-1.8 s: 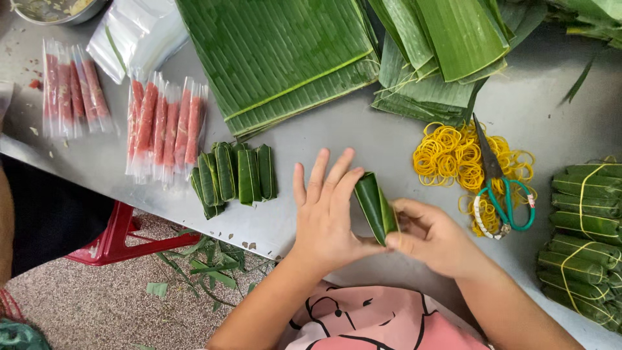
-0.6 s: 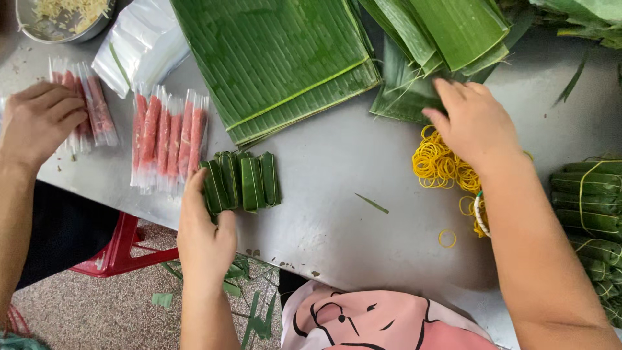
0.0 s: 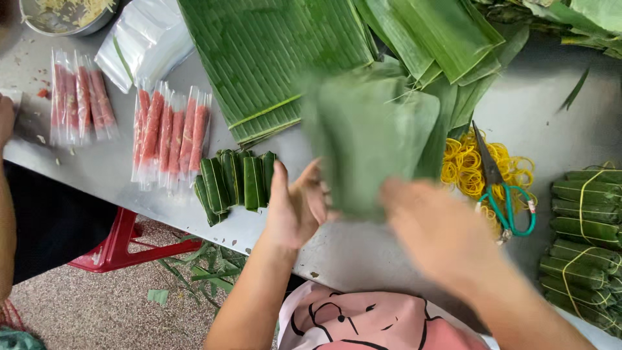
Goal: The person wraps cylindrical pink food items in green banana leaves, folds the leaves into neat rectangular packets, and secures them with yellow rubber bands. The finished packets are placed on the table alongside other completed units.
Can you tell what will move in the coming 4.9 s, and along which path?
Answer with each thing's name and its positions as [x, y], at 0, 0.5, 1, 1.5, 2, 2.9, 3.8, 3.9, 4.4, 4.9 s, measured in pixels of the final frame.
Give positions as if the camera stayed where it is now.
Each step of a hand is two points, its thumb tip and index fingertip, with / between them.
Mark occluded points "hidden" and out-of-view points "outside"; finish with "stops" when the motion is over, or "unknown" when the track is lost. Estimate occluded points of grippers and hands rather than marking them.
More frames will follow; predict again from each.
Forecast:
stack of cut banana leaves: [369, 141] [379, 193] [324, 201] [310, 196] [271, 189] [357, 190] [355, 216] stops
large banana leaf sheet: [272, 53] [272, 53] [272, 53] [272, 53] [272, 53] [272, 53] [311, 64] [300, 82] [339, 53] [299, 52]
torn banana leaf strip: hidden hidden hidden hidden hidden hidden hidden hidden [58, 189] [337, 134]
bright green banana leaf pieces: [447, 34] [447, 34] [447, 34] [455, 24] [417, 43] hidden hidden hidden hidden hidden
dull green banana leaf piece: hidden [416, 125] [416, 125] [416, 125] [416, 121] [419, 6] hidden hidden hidden hidden
left hand: [303, 173]/[322, 158] [332, 253]/[324, 192] [327, 226]/[316, 217] [303, 231]/[300, 211] [272, 233]/[273, 207] [333, 215]/[296, 174] [259, 127]/[276, 108] [263, 120]/[277, 109] [86, 204]/[112, 187] [320, 198]/[324, 181]
right hand: [402, 224]/[395, 192] [388, 232]/[427, 156] [411, 214]/[399, 171] [481, 29]/[484, 21] [368, 180]/[384, 128] [382, 65]/[382, 52] [381, 105]/[377, 80] [378, 127]/[370, 110] [386, 81]/[386, 99] [365, 107]/[344, 102]

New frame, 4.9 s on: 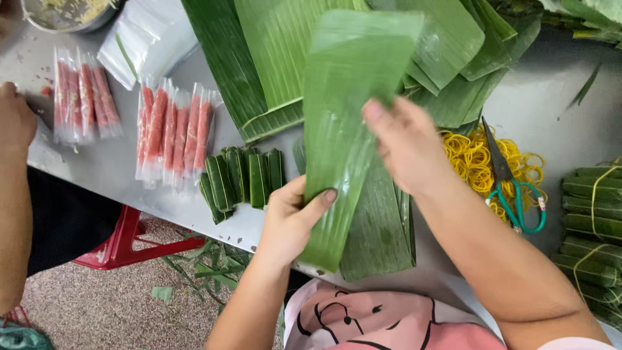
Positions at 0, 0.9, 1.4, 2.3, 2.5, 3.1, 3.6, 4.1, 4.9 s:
torn banana leaf strip: [348, 126] [360, 208] [357, 187] [365, 174] stops
pink food stick in plastic: hidden hidden hidden [356, 211] [377, 216] [367, 211] [357, 214] [357, 213] [369, 211]
left hand: [330, 192]/[333, 176] [363, 217]/[360, 188] [159, 122]/[154, 125] [367, 216]/[370, 213] [387, 220]/[385, 215] [377, 214]/[378, 209] [367, 221]/[368, 213] [362, 212]/[365, 205] [354, 216]/[356, 203]
right hand: [376, 100]/[354, 96] [391, 216]/[385, 192] [363, 251]/[353, 228] [434, 187]/[431, 170] [575, 174]/[594, 154] unknown

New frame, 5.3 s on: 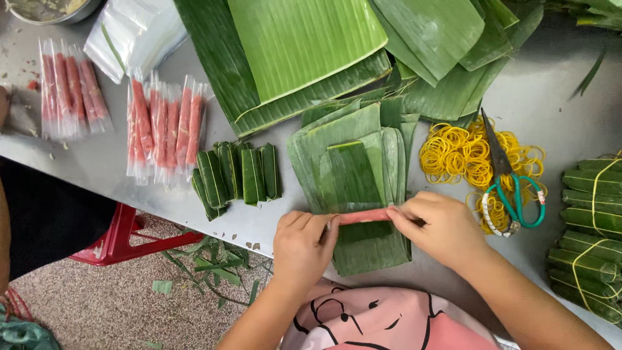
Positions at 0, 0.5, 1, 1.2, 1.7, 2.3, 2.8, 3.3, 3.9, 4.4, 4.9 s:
torn banana leaf strip: [352, 177] [358, 177] [359, 170] [358, 174] [353, 156] [361, 204] [364, 198] hidden hidden hidden hidden
banana leaf wrapper: [369, 251] [369, 251] [369, 251] [369, 251] [369, 251] [371, 222] [365, 211] [366, 195] [357, 165] [356, 192] [369, 191]
left hand: [336, 220]/[332, 219] [360, 241]/[356, 217] [361, 220]/[360, 205] [354, 209]/[349, 194] [348, 174]/[344, 164] [360, 251]/[358, 236] [360, 224]/[356, 206] [359, 209]/[356, 193] [349, 185]/[346, 163] [365, 212]/[359, 179] [373, 222]/[361, 170]
right hand: [395, 216]/[404, 219] [387, 243]/[382, 209] [376, 218]/[375, 196] [373, 211]/[372, 193] [373, 182]/[363, 165] [386, 246]/[376, 215] [376, 227]/[369, 202] [374, 206]/[369, 182] [382, 190]/[363, 164] [386, 197]/[378, 163] [371, 245]/[364, 200]

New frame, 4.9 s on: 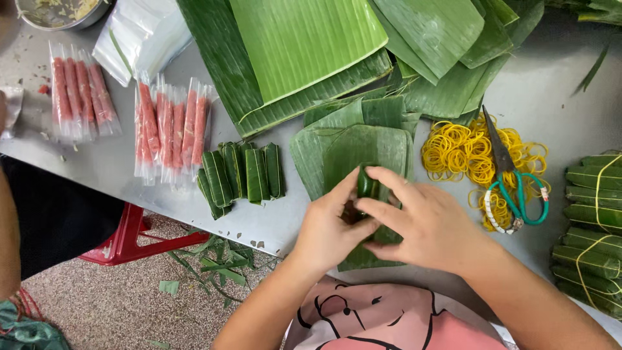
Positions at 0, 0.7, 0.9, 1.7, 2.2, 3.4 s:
banana leaf wrapper: [365, 190] [380, 220] [387, 241] [396, 225] [404, 222] [340, 208]
left hand: [374, 223]/[361, 171] [377, 241]/[375, 185] [371, 245]/[396, 204] [384, 243]/[394, 196] [401, 258]/[392, 197] [368, 240]/[341, 158]
right hand: [372, 245]/[364, 200] [382, 252]/[374, 210] [383, 248]/[373, 230] [405, 208]/[391, 202] [422, 195]/[407, 185] [388, 259]/[385, 255]

